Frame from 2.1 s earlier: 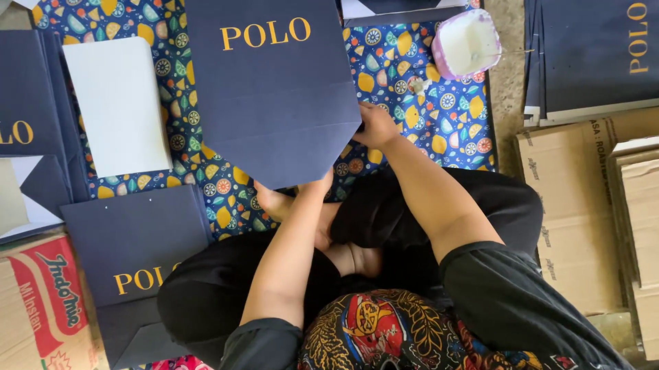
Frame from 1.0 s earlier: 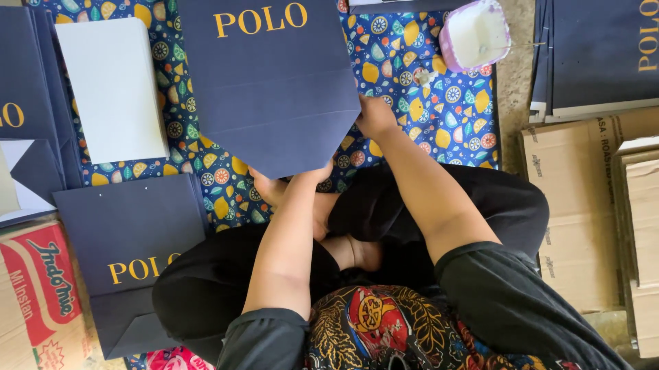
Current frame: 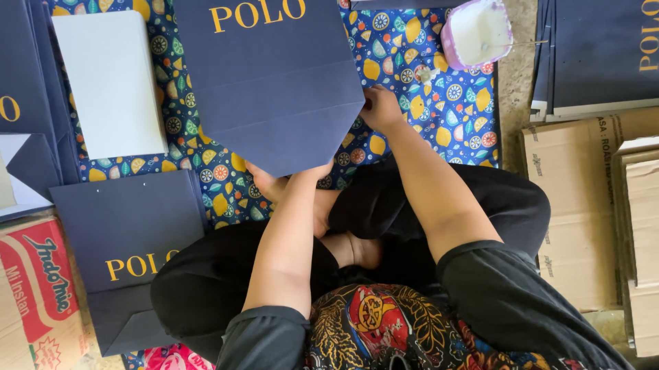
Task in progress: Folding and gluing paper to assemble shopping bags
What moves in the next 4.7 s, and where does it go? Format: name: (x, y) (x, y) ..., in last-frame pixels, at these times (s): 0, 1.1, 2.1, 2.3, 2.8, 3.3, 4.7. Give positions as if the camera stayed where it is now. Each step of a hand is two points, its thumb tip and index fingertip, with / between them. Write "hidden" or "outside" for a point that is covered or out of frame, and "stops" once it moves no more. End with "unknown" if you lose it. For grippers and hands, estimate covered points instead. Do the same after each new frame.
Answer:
left hand: (349, 159)/(340, 149) (361, 163)/(350, 151) (361, 159)/(347, 147) (361, 161)/(347, 148) (363, 165)/(350, 151) (364, 164)/(351, 149) (340, 96)/(318, 70)
right hand: (356, 106)/(363, 104) (348, 104)/(352, 96) (344, 88)/(342, 93) (343, 88)/(342, 91) (342, 101)/(346, 97) (348, 86)/(346, 80) (355, 80)/(344, 77)

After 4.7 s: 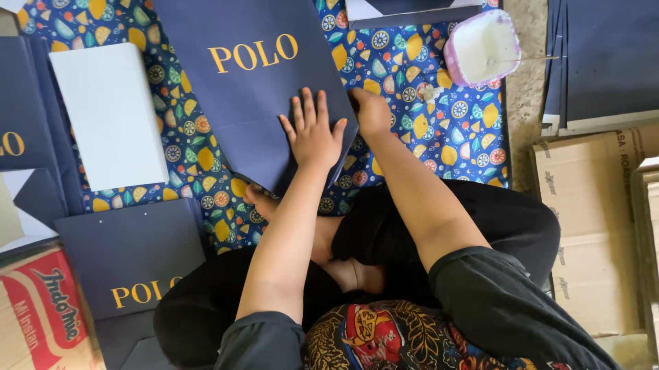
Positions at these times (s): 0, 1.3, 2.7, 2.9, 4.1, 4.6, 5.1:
left hand: (343, 120)/(320, 94) (337, 144)/(345, 145) (319, 147)/(313, 152) (339, 152)/(317, 148) (248, 162)/(274, 155) (314, 151)/(308, 149) (320, 152)/(307, 152)
right hand: (358, 99)/(347, 96) (338, 120)/(352, 101) (326, 103)/(330, 104) (323, 97)/(325, 103) (337, 107)/(341, 103) (334, 99)/(336, 108) (348, 91)/(342, 99)

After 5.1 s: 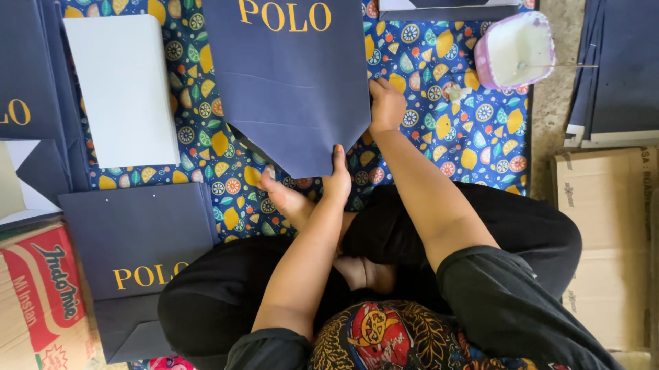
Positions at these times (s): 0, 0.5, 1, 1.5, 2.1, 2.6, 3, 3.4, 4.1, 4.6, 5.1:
navy POLO paper bag: (288, 62) (296, 61) (293, 61) (297, 55) (296, 59) (296, 60) (297, 63) (296, 61) (298, 65) (308, 71) (311, 74)
left hand: (338, 147)/(323, 146) (351, 144)/(323, 141) (405, 163)/(401, 165) (366, 122)/(363, 93) (365, 119)/(360, 90) (370, 116)/(362, 89) (363, 116)/(361, 91) (367, 117)/(367, 94) (358, 111)/(349, 83) (254, 158)/(235, 123) (277, 133)/(266, 118)
right hand: (373, 86)/(365, 94) (379, 78)/(374, 83) (376, 77)/(374, 82) (362, 94)/(369, 86) (374, 89)/(371, 83) (373, 97)/(372, 86) (383, 125)/(379, 121) (375, 122)/(376, 119) (364, 141)/(366, 100) (383, 126)/(381, 96) (329, 143)/(320, 124)

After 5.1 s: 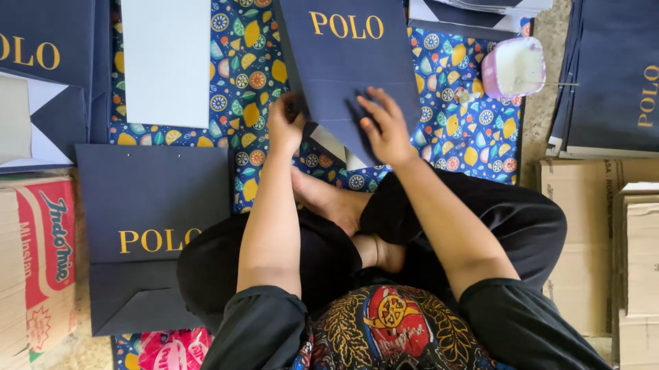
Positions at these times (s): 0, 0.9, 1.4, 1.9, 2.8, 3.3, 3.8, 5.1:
left hand: (306, 111)/(297, 97) (309, 112)/(300, 95) (306, 103)/(296, 86) (300, 104)/(298, 95) (311, 108)/(300, 99) (301, 122)/(263, 84) (307, 119)/(259, 85) (342, 110)/(331, 85)
right hand: (364, 117)/(359, 98) (329, 135)/(321, 105) (326, 133)/(320, 106) (325, 139)/(314, 110) (307, 149)/(310, 113) (307, 159)/(306, 127) (321, 173)/(315, 139) (354, 129)/(346, 101)

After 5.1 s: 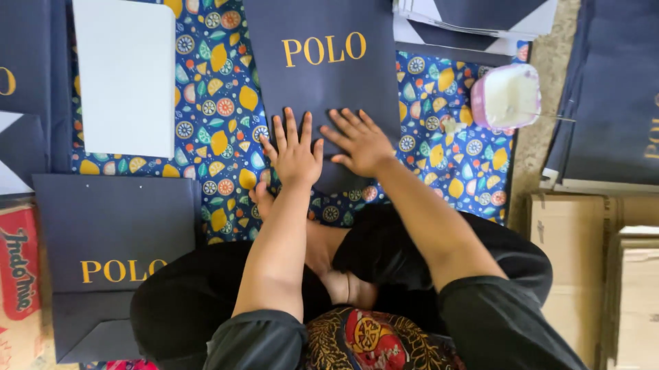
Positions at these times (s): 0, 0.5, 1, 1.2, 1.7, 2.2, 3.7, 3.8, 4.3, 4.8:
navy POLO paper bag: (326, 72) (327, 75) (332, 88) (334, 85) (331, 72) (327, 70) (332, 71) stops
left hand: (319, 139)/(307, 113) (314, 145)/(283, 117) (301, 196)/(297, 135) (288, 173)/(297, 138) (292, 109)/(273, 91) (317, 110)/(291, 86) (319, 114)/(288, 81) (315, 108)/(280, 80) (313, 106)/(274, 79) (313, 109)/(274, 81)
right hand: (331, 160)/(323, 129) (367, 164)/(368, 113) (391, 170)/(373, 128) (400, 145)/(380, 122) (381, 103)/(415, 78) (359, 113)/(373, 81) (364, 123)/(378, 94) (360, 122)/(380, 93) (348, 95)/(369, 66) (328, 76)/(348, 44)

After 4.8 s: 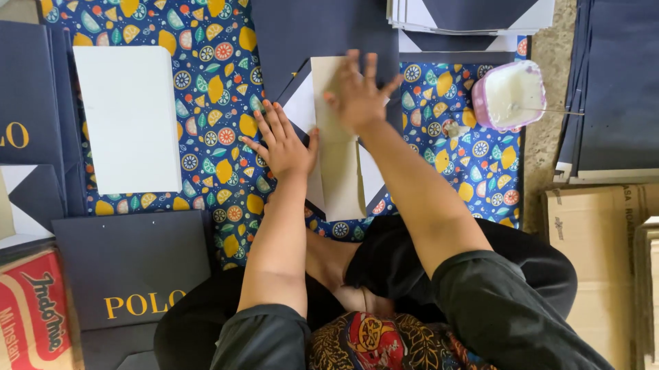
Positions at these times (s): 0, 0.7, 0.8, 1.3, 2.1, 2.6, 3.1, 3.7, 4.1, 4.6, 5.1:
navy POLO paper bag: (329, 84) (331, 80) (331, 80) (333, 79) (332, 67) (319, 51) (329, 65) (350, 78) (353, 74) (375, 77) (375, 77)
left hand: (315, 127)/(273, 105) (317, 127)/(273, 104) (314, 128)/(274, 104) (316, 197)/(296, 161) (320, 188)/(281, 159) (269, 173)/(246, 159) (293, 174)/(269, 158) (321, 180)/(288, 161) (314, 177)/(303, 142) (214, 157)/(198, 142) (138, 172)/(128, 168)
right hand: (327, 94)/(344, 59) (324, 83)/(325, 50) (358, 102)/(356, 69) (366, 176)/(384, 137) (364, 190)/(378, 144) (374, 156)/(397, 123) (395, 141)/(404, 125) (388, 162)/(421, 129) (379, 158)/(394, 128) (332, 157)/(338, 134) (196, 164)/(211, 141)

